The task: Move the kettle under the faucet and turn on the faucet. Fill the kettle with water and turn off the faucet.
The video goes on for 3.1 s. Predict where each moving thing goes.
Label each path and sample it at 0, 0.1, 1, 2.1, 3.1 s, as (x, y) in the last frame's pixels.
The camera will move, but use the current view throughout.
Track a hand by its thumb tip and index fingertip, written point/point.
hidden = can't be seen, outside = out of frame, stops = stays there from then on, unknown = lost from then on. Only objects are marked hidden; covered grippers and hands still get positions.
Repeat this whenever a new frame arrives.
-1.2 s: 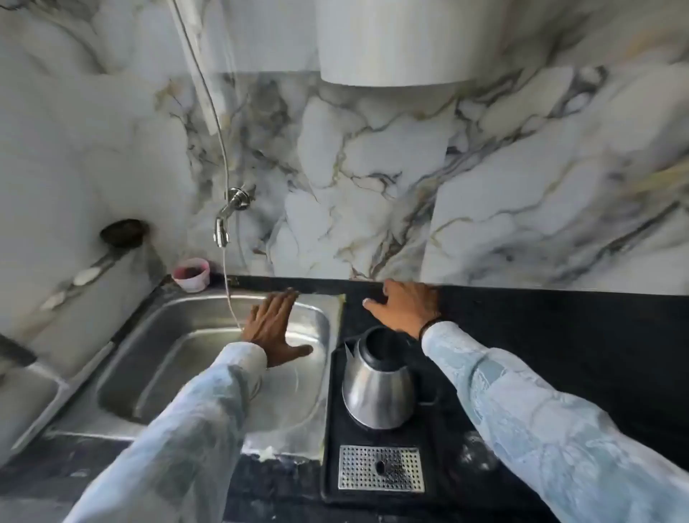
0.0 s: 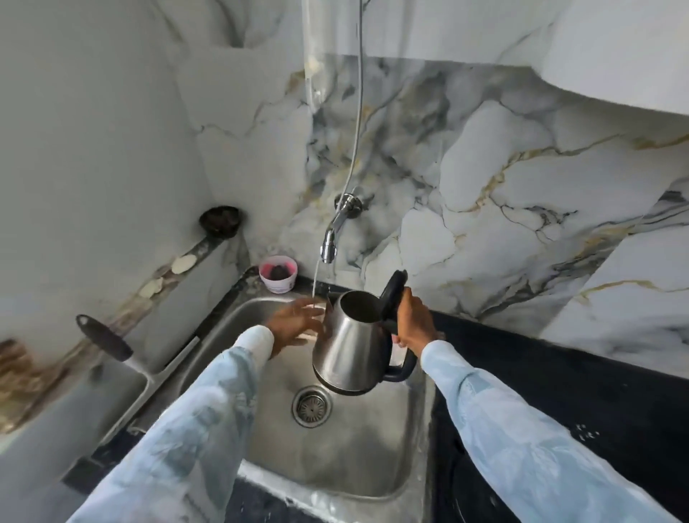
stainless steel kettle with black lid: (353, 340) (344, 330) (331, 307) (326, 301) (340, 319)
left hand: (327, 331)/(325, 305) (308, 294)/(313, 285) (334, 253)/(325, 263) (319, 292)/(294, 272) (329, 280)/(333, 279)

